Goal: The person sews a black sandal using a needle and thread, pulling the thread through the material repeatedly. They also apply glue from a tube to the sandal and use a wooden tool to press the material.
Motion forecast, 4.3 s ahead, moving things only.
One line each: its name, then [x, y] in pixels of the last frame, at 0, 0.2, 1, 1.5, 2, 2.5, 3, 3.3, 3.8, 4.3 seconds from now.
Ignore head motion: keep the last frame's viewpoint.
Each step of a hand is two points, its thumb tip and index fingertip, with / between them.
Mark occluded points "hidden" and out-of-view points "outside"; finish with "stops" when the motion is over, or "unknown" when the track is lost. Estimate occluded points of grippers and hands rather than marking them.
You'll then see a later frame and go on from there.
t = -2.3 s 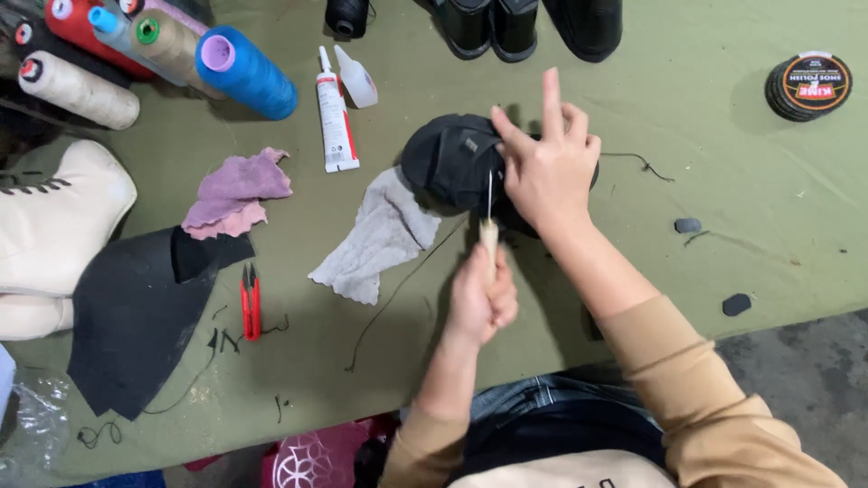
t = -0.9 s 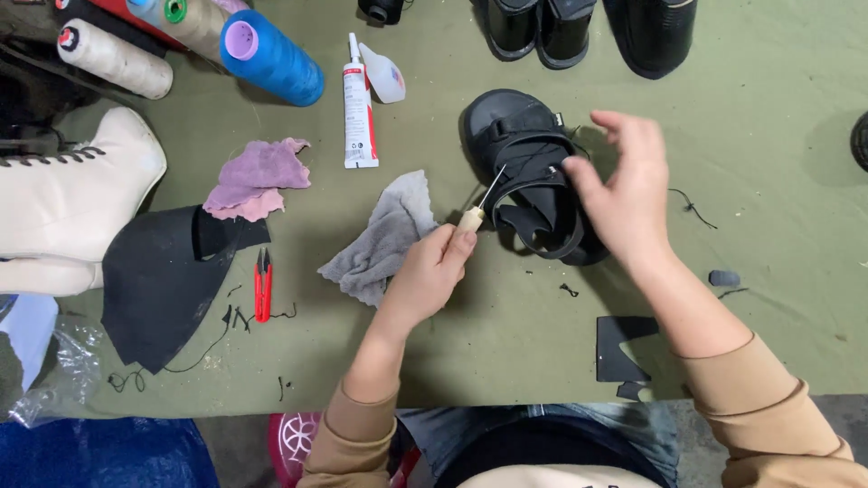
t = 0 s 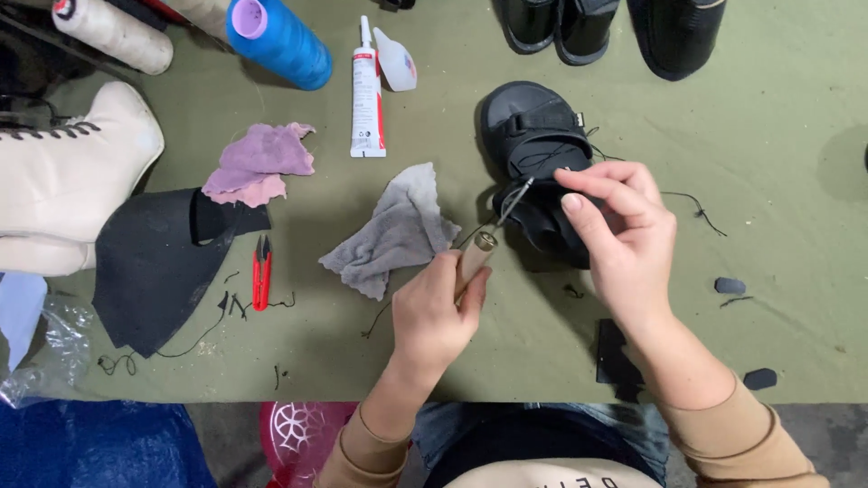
black sandal: [540, 165] [540, 165] [540, 165] [540, 165] [547, 165] [559, 165] [568, 166] [583, 161] [578, 157] [567, 149]
wooden-handled awl: [481, 245] [487, 258] [478, 268] [455, 243] [404, 223] [404, 231] stops
left hand: [483, 272]/[463, 270] [488, 281]/[466, 279] [469, 283]/[452, 285] [447, 268]/[432, 261] [418, 230]/[398, 221] [542, 160]/[536, 170] [543, 138]/[532, 156] [569, 180]/[556, 184] [553, 168]/[556, 181] [546, 169]/[547, 187]
right hand: [568, 197]/[563, 177] [549, 212]/[544, 195] [538, 227]/[536, 216] [507, 282]/[492, 255] [563, 224]/[552, 201] [572, 228]/[554, 210] [577, 227]/[559, 207] [573, 229]/[560, 216] [571, 230]/[562, 214] [571, 226]/[561, 221]

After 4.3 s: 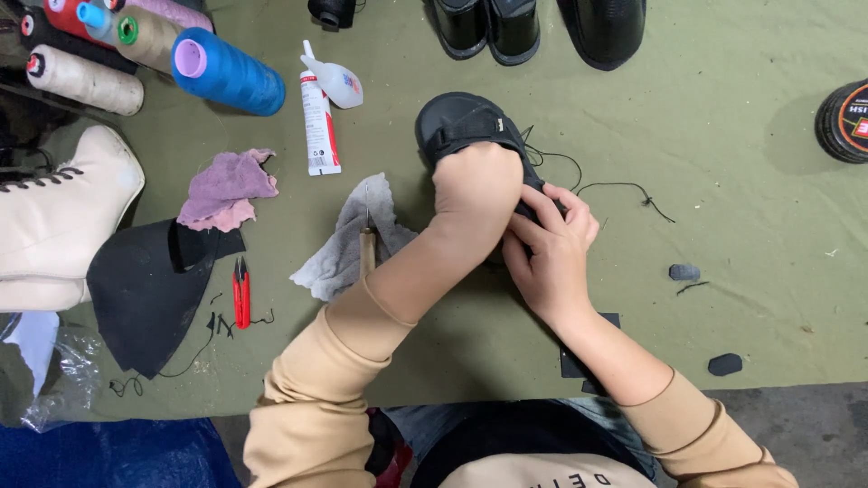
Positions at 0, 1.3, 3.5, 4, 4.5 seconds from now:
black sandal: [505, 149] [496, 183] [458, 270] [459, 267] [471, 256]
long black thread: [597, 183] [536, 153] hidden hidden [592, 223]
left hand: [491, 170]/[493, 187] [398, 111]/[401, 92] [393, 190]/[397, 214] [397, 185]/[403, 207] [416, 170]/[408, 196]
right hand: [508, 226]/[497, 223] [551, 165]/[549, 148] unknown

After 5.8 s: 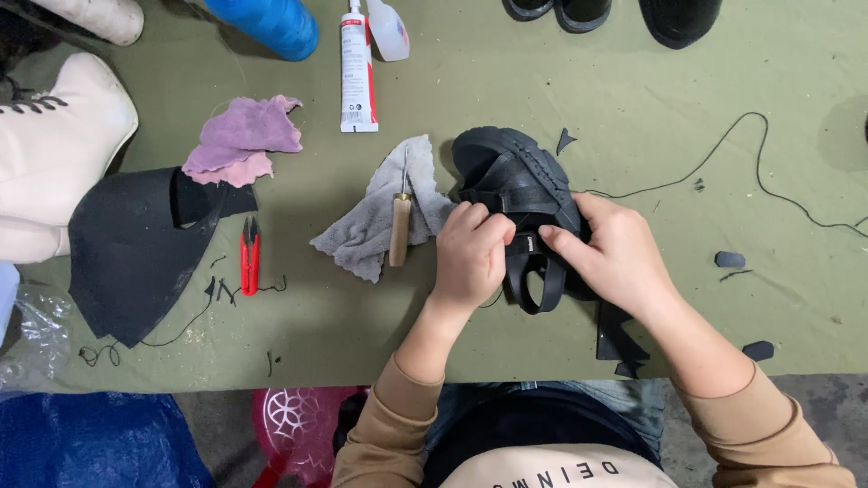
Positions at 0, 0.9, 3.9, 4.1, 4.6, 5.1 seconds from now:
black sandal: [526, 214] [525, 216] [554, 204] [554, 204] [560, 203] [567, 198]
long black thread: [726, 136] [662, 124] [711, 202] [764, 226] stops
left hand: [489, 222]/[503, 246] [486, 225]/[497, 248] [494, 274]/[500, 252] [487, 274]/[502, 253] [589, 119]/[549, 128] [572, 105]/[511, 137]
right hand: [548, 235]/[558, 218] [636, 155]/[611, 171] [822, 261]/[833, 231] [629, 256]/[656, 198] [583, 241]/[580, 204] [617, 229]/[588, 206]

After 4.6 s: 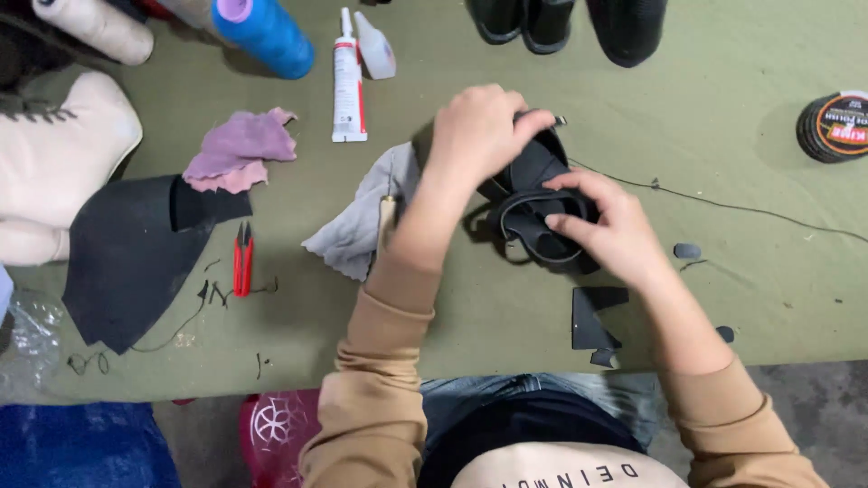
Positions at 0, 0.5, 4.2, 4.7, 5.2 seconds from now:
black sandal: [532, 190] [538, 185] [516, 199] [519, 197] [501, 208]
left hand: [552, 113]/[519, 125] [538, 102]/[486, 132] [501, 171]/[491, 134] [506, 172]/[491, 129] [370, 103]/[337, 83]
right hand: [553, 221]/[549, 189] [581, 209]/[555, 189] unknown

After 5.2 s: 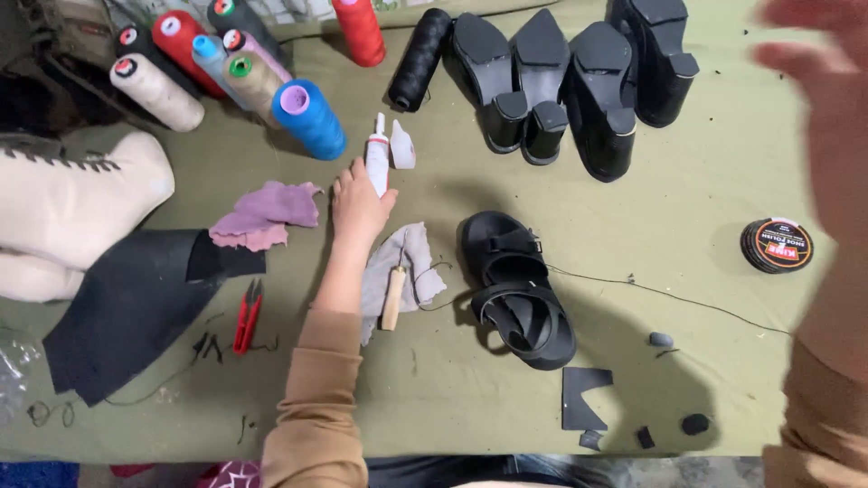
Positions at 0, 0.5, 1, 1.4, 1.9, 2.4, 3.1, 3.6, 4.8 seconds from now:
white and red glue tube: [377, 165] [424, 215] [435, 291] [443, 304] [450, 289] [448, 275] [438, 292] [440, 297] [451, 300]
white glue tube cap: [380, 123] [476, 148] [487, 220] [487, 235] [493, 235] [504, 219] [516, 220] [519, 221] [529, 229]
left hand: [390, 191]/[364, 171] [415, 246]/[401, 216] [432, 336]/[449, 312] [434, 343]/[465, 323] [449, 321]/[441, 294] [438, 304]/[429, 267] [433, 321]/[423, 283] [433, 327]/[425, 287] [439, 332]/[432, 292]
right hand: [802, 36]/[778, 1] [450, 164]/[455, 139] [478, 218]/[464, 224] [488, 231]/[472, 244] [488, 229]/[464, 192] [493, 227]/[468, 204] [509, 235]/[489, 189] [508, 239]/[490, 194] [526, 224]/[504, 170]

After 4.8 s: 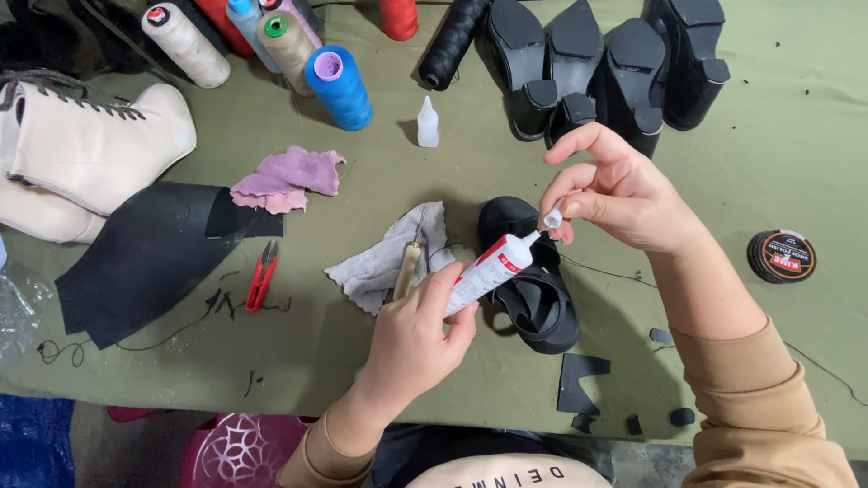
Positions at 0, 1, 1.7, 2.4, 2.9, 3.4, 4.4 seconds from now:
white and red glue tube: [486, 274] [484, 276] [486, 276] [485, 279] [482, 294] [487, 294] [498, 301]
left hand: [471, 303]/[468, 265] [464, 307]/[462, 272] [465, 307]/[464, 273] [463, 309]/[460, 276] [474, 334]/[469, 315] [481, 334]/[479, 317] [496, 341]/[499, 321]
right hand: [565, 209]/[549, 155] [566, 213]/[554, 158] [568, 214]/[556, 159] [571, 213]/[566, 169] [560, 227]/[545, 194] [559, 223]/[541, 201] [559, 230]/[556, 212]

